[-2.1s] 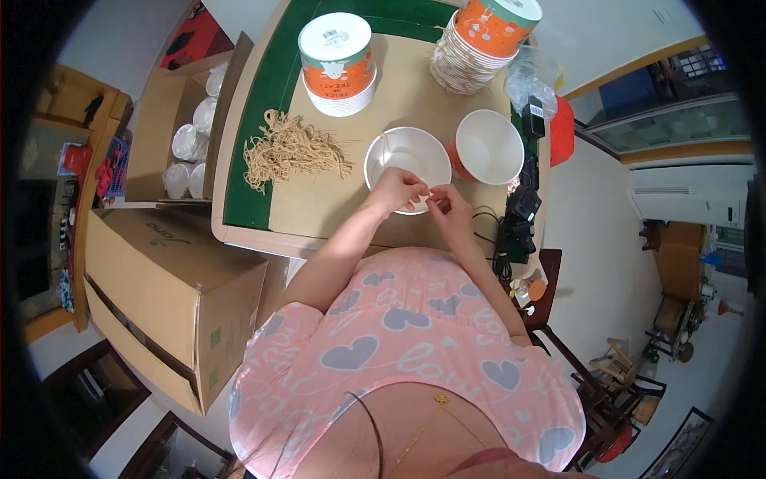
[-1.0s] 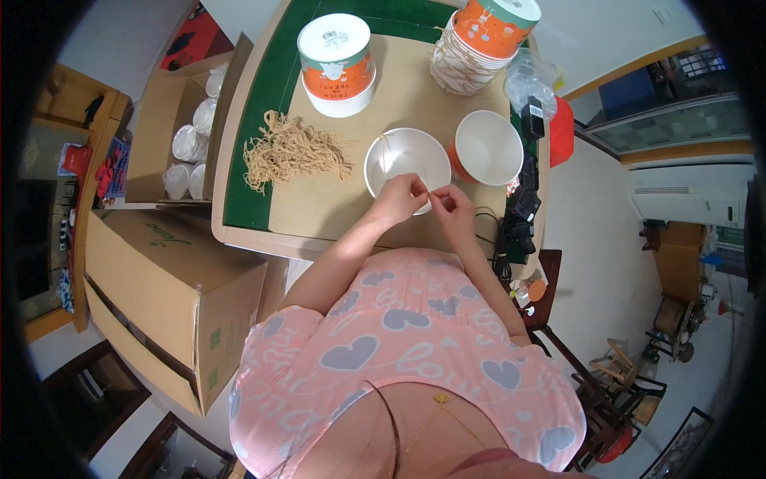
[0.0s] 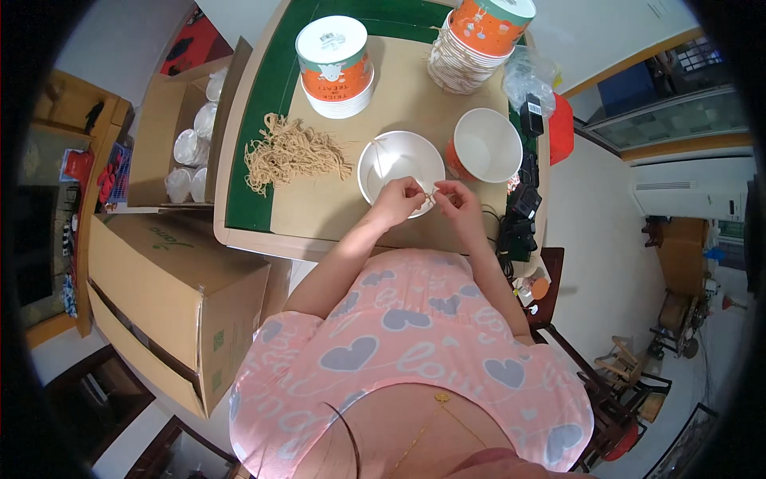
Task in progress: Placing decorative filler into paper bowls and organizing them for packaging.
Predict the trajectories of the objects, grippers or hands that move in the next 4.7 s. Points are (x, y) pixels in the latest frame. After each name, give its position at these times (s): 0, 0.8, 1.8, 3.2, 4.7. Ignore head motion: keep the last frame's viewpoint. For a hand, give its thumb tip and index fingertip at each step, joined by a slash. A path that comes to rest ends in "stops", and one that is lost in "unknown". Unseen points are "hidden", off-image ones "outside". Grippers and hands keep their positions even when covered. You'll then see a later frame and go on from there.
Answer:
tan twine string: (429, 194) (432, 194) (419, 181) (434, 192) (425, 192)
left hand: (421, 197)/(420, 198) (429, 195)/(427, 196) (409, 172)/(416, 158) (432, 196)/(428, 195) (421, 189)/(424, 194)

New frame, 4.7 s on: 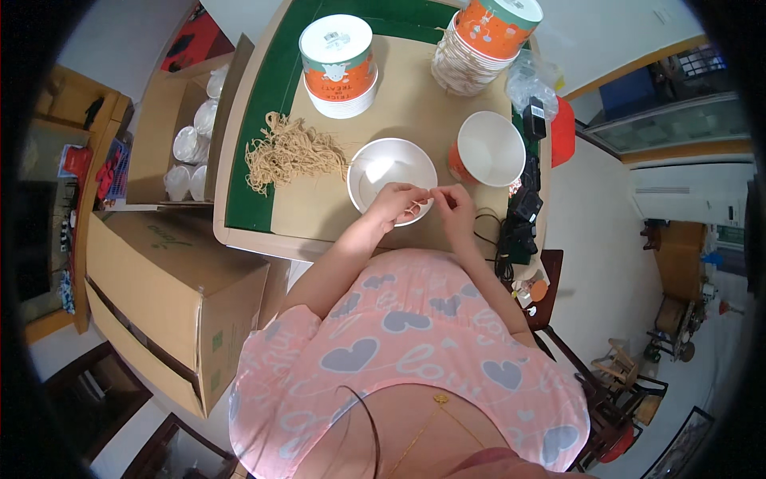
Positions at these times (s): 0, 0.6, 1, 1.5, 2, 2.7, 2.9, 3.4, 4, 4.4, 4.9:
tan twine string: (427, 195) (424, 195) (425, 196) (423, 196) (409, 196) (407, 198) (407, 199) (409, 201) (407, 199) stops
left hand: (424, 192)/(426, 197) (422, 196)/(424, 195) (421, 195)/(424, 196) (420, 199)/(422, 198) (406, 195)/(407, 195) (402, 197)/(402, 197) (407, 200)/(408, 194) (402, 199)/(404, 202) (401, 196)/(406, 199) (401, 196)/(404, 200) (398, 193)/(397, 195)
right hand: (436, 193)/(435, 193) (433, 207)/(428, 194) (432, 198)/(434, 196) (430, 199)/(432, 197) (417, 206)/(419, 187) (415, 203)/(418, 198) stops

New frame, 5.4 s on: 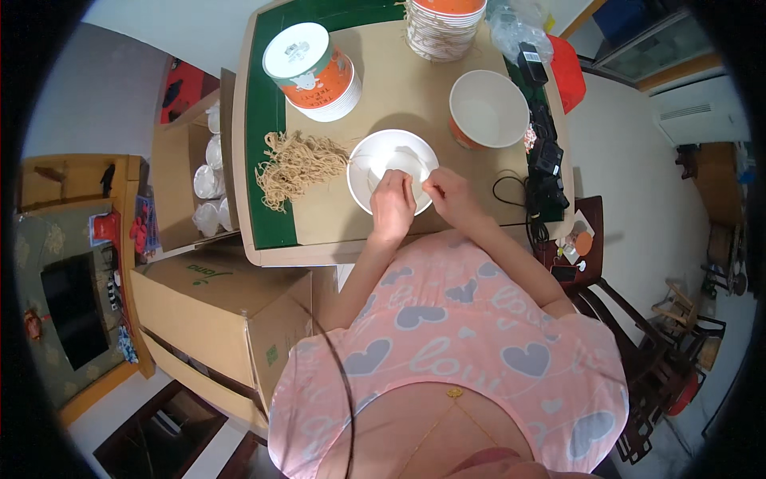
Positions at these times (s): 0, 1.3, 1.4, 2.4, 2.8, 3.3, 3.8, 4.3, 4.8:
orange paper bowl with white inside: (393, 169) (408, 212) (408, 212) (406, 203) outside outside outside outside outside
orange paper bowl with white inside: (487, 109) (487, 109) (487, 109) (487, 109) (487, 109) (487, 109) (487, 109) (456, 125) (419, 153)
tan twine string: (416, 182) (426, 188) (426, 187) (447, 173) outside hidden hidden hidden hidden
left hand: (407, 179)/(406, 181) (408, 189)/(414, 197) (409, 189)/(415, 196) (368, 195)/(369, 200) outside outside outside outside (349, 189)/(348, 179)
right hand: (428, 186)/(432, 186) (448, 194)/(450, 191) (448, 193)/(450, 190) (440, 171)/(441, 174) outside outside (524, 31)/(520, 28) (500, 132)/(498, 117) (459, 159)/(459, 143)

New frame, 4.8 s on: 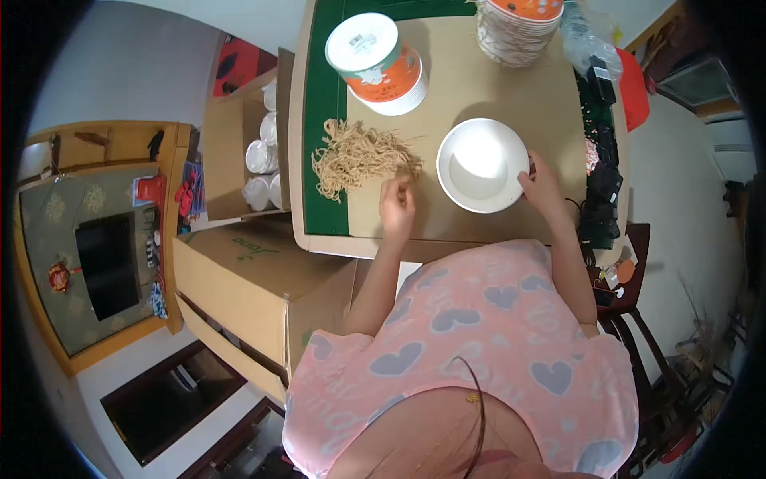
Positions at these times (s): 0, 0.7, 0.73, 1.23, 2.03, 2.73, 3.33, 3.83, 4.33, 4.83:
tan twine string: hidden hidden hidden (409, 182) (484, 153) (484, 207) (485, 203) (499, 203) stops
left hand: (407, 188)/(407, 178) (386, 183)/(383, 185) (386, 184)/(383, 185) (407, 191)/(401, 189) (370, 179)/(371, 174) (467, 182)/(472, 218) (479, 199)/(475, 206) (494, 197)/(494, 207) stops
right hand: (520, 173)/(522, 157) (541, 170)/(542, 155) (540, 170)/(542, 155) (420, 194)/(412, 180) (520, 166)/(522, 165) (498, 213)/(501, 207) (492, 209)/(494, 202) (507, 207)/(509, 204) (503, 207)/(505, 205) (503, 210)/(503, 207)

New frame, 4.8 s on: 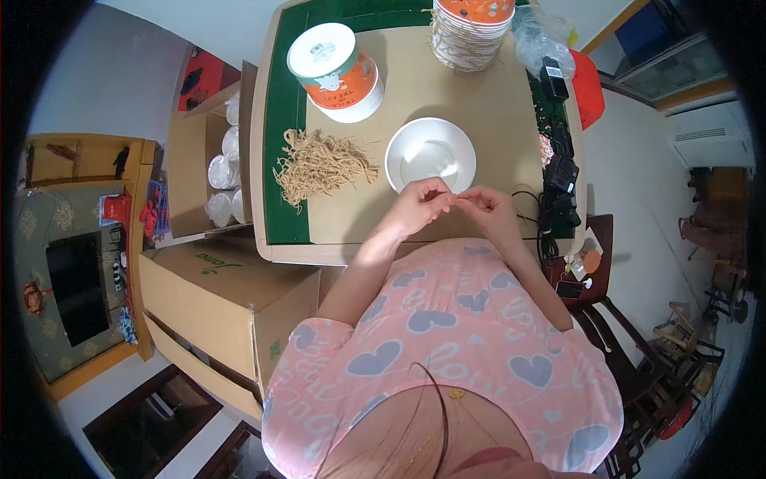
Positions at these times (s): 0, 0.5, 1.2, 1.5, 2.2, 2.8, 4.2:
orange paper bowl with white inside: (430, 158) (430, 158) (410, 150) (411, 150) (425, 157) stops
tan twine string: (454, 198) (455, 198) (440, 166) (444, 167) (463, 185) (451, 180) (454, 175)
left hand: (451, 195)/(450, 203) (454, 202)/(451, 199) (427, 181)/(435, 160) (436, 184)/(444, 160) (456, 181)/(457, 181) (446, 182)/(445, 179) (458, 174)/(452, 180)
right hand: (460, 203)/(460, 201) (463, 203)/(463, 201) (450, 170)/(451, 168) (452, 169)/(453, 167) (465, 186)/(465, 183) (459, 185)/(459, 162) (460, 181)/(463, 177)

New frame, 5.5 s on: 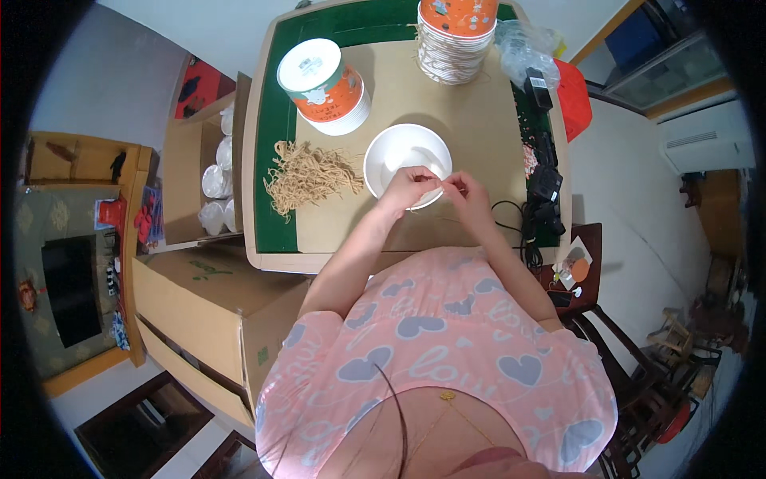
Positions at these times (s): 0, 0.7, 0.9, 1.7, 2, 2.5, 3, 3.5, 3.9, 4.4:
tan twine string: (440, 182) (437, 186) (434, 185) (433, 185) (425, 181) stops
left hand: (439, 182)/(439, 183) (432, 191)/(434, 187) (431, 189)/(432, 186) (430, 187)/(427, 186) (420, 182)/(418, 182) (413, 173)/(414, 174) (418, 173)/(418, 175) (417, 173)/(417, 175) (414, 175)/(414, 166) (418, 181)/(418, 174)
right hand: (446, 185)/(447, 185) (442, 189)/(438, 188) (442, 188)/(439, 186) (437, 186)/(437, 183) (430, 189)/(430, 172) (425, 189)/(426, 175) (539, 163)/(553, 150) (494, 161)/(498, 147) (423, 183)/(426, 179) (423, 182)/(425, 166)

